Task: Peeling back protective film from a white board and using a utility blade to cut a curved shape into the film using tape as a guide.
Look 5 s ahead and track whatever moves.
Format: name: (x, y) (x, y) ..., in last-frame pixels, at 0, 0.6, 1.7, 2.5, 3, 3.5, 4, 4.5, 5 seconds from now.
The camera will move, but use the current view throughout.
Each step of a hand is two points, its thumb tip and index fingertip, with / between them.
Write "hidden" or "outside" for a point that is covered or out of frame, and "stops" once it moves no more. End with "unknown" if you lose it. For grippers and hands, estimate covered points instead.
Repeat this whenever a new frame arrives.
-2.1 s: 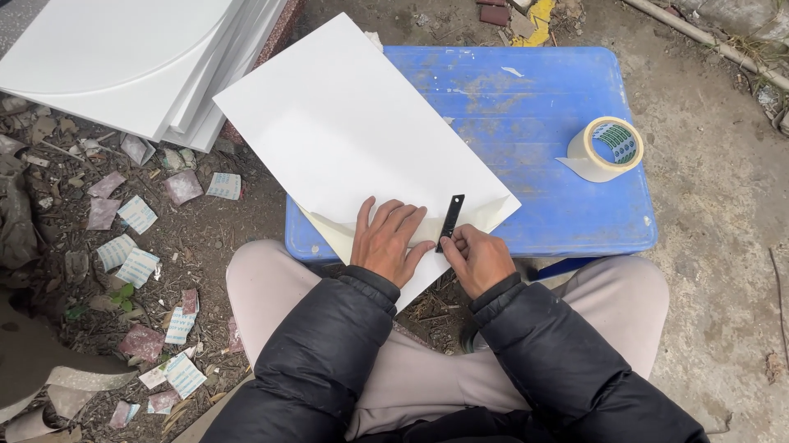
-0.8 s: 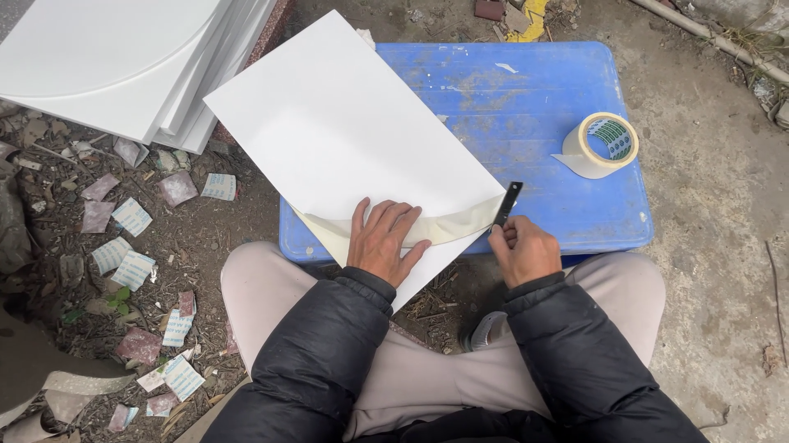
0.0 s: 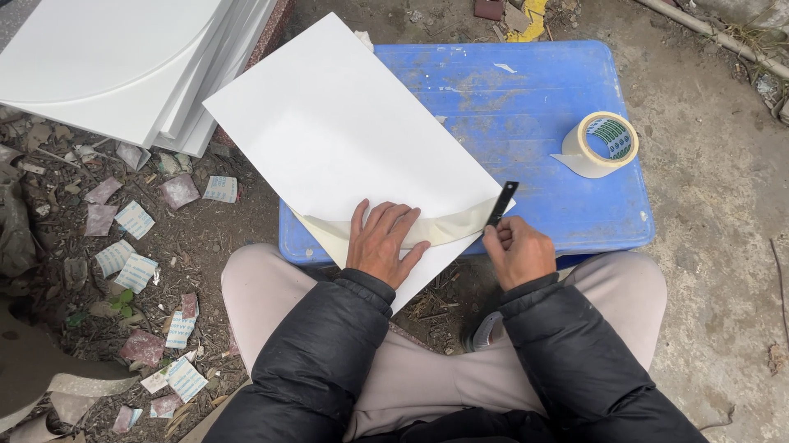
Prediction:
black utility blade: (499, 208) (547, 202) (538, 201) stops
small scrap of masking tape: (485, 206) (485, 206) (484, 200) (483, 199) (468, 185) (413, 117) (491, 280) (501, 260) hidden
left hand: (425, 242)/(418, 212) (435, 238)/(421, 208) (487, 208)/(473, 204) (488, 207)/(473, 210) (472, 189)/(462, 191) (411, 125)/(404, 122) (452, 265)/(439, 256) (469, 230)/(463, 214) (449, 226)/(446, 207)
right hand: (489, 227)/(497, 231) (529, 221)/(536, 226) (487, 223)/(493, 205) (486, 222)/(490, 207) (485, 221)/(490, 205) (490, 224)/(496, 206) (494, 274)/(491, 268) (478, 285)/(488, 277) (543, 245)/(524, 198)

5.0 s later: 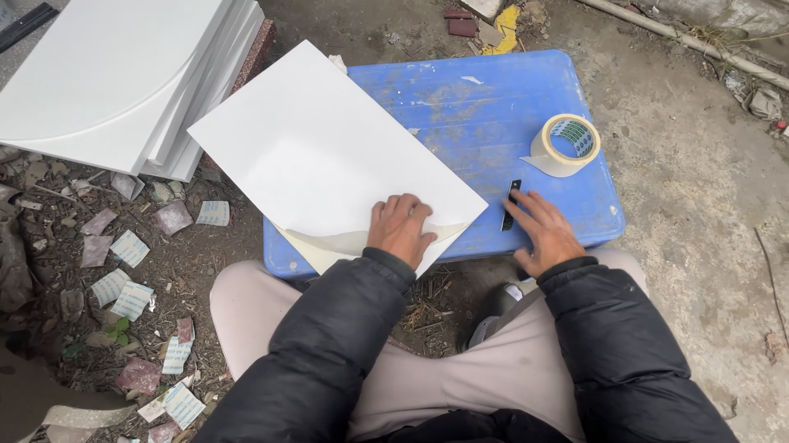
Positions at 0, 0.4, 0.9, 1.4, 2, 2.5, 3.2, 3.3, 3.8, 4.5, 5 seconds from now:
left hand: (432, 234)/(428, 215) (353, 275)/(311, 242) (369, 256)/(344, 208) (339, 213)/(336, 204) (325, 239)/(311, 209) (322, 226)/(310, 202) (334, 242)/(312, 200) (334, 243)/(314, 201) (322, 233)/(307, 194) (316, 224)/(316, 220) (308, 236)/(308, 203)
right hand: (523, 246)/(502, 202) (418, 267)/(432, 209) (376, 258)/(389, 192) (398, 244)/(397, 187) (364, 248)/(367, 216) (353, 231)/(359, 219) (351, 231)/(355, 229) (350, 228)/(354, 227) (351, 228)/(355, 226) (346, 236)/(353, 224) (317, 242)/(331, 224)

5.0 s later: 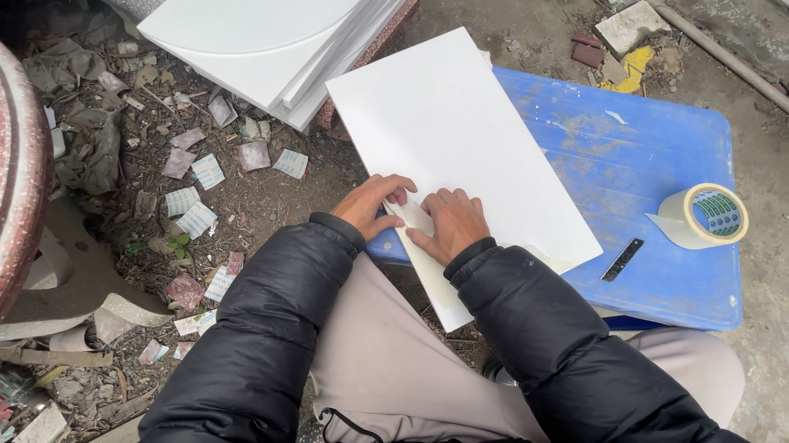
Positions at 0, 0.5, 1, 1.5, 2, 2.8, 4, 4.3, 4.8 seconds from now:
left hand: (402, 222)/(414, 190) (407, 225)/(414, 183) (404, 221)/(426, 186) (404, 215)/(435, 189) (397, 212)/(428, 192) (420, 232)/(462, 187) (484, 269)/(534, 219) (493, 270)/(535, 213) (509, 268)/(524, 211)
right hand: (410, 231)/(427, 217) (411, 228)/(420, 219) (409, 231)/(423, 212) (427, 239)/(436, 198) (447, 249)/(438, 198) (473, 257)/(472, 205) (582, 272)/(597, 256) (621, 274)/(639, 260) (614, 287)/(620, 267)

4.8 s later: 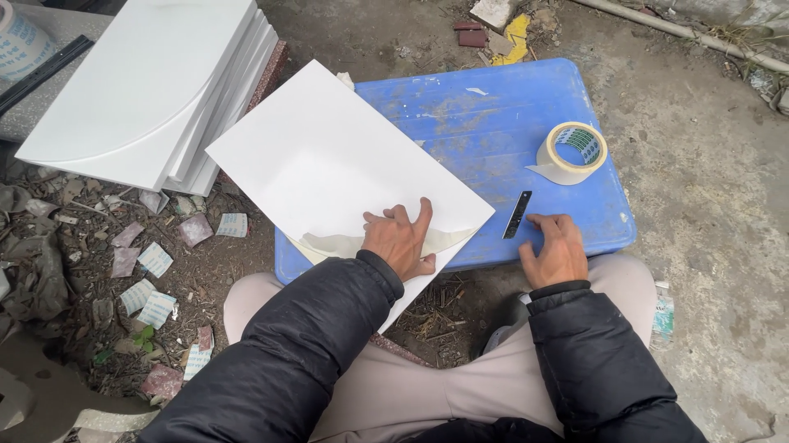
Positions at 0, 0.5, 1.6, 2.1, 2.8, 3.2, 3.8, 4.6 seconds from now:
black utility blade: (517, 214) (515, 246) (517, 205) (515, 205) (505, 202) (501, 197) (494, 190) (495, 196)
left hand: (429, 257)/(423, 201) (441, 259)/(428, 226) (484, 226)/(473, 203) (483, 221)/(475, 218) (480, 218)/(474, 218) (491, 216)/(483, 211) stops
right hand: (531, 241)/(531, 221) (521, 263)/(511, 247) (523, 220)/(529, 212) (525, 218)/(527, 211) (518, 214)/(521, 206) (515, 212)/(517, 202) (507, 208)/(510, 197) (507, 215)/(508, 205)

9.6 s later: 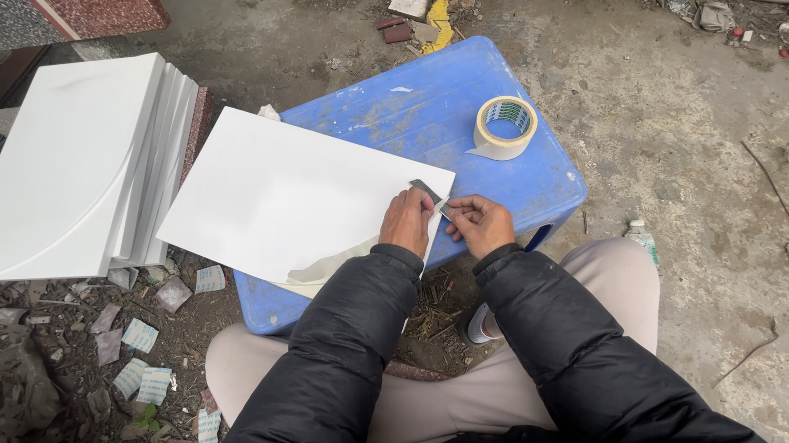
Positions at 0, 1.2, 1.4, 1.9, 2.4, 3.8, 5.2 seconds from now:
black utility blade: (433, 198) (436, 225) (439, 225) (429, 230) (422, 244) (422, 242) (412, 256)
curved strip of masking tape: (346, 256) (341, 258) (340, 259) (413, 227) (412, 230) (399, 243) (388, 249)
left hand: (427, 213)/(428, 208) (423, 215)/(427, 211) (423, 217)/(429, 211) (416, 222)/(411, 220) (415, 220)/(411, 221) (400, 231)/(403, 228) (393, 236)/(394, 233)
right hand: (451, 213)/(449, 206) (444, 233)/(443, 226) (448, 231)/(447, 225) (445, 245)/(445, 239) (435, 260)/(435, 254) (435, 258)/(438, 253) (425, 273)/(428, 268)

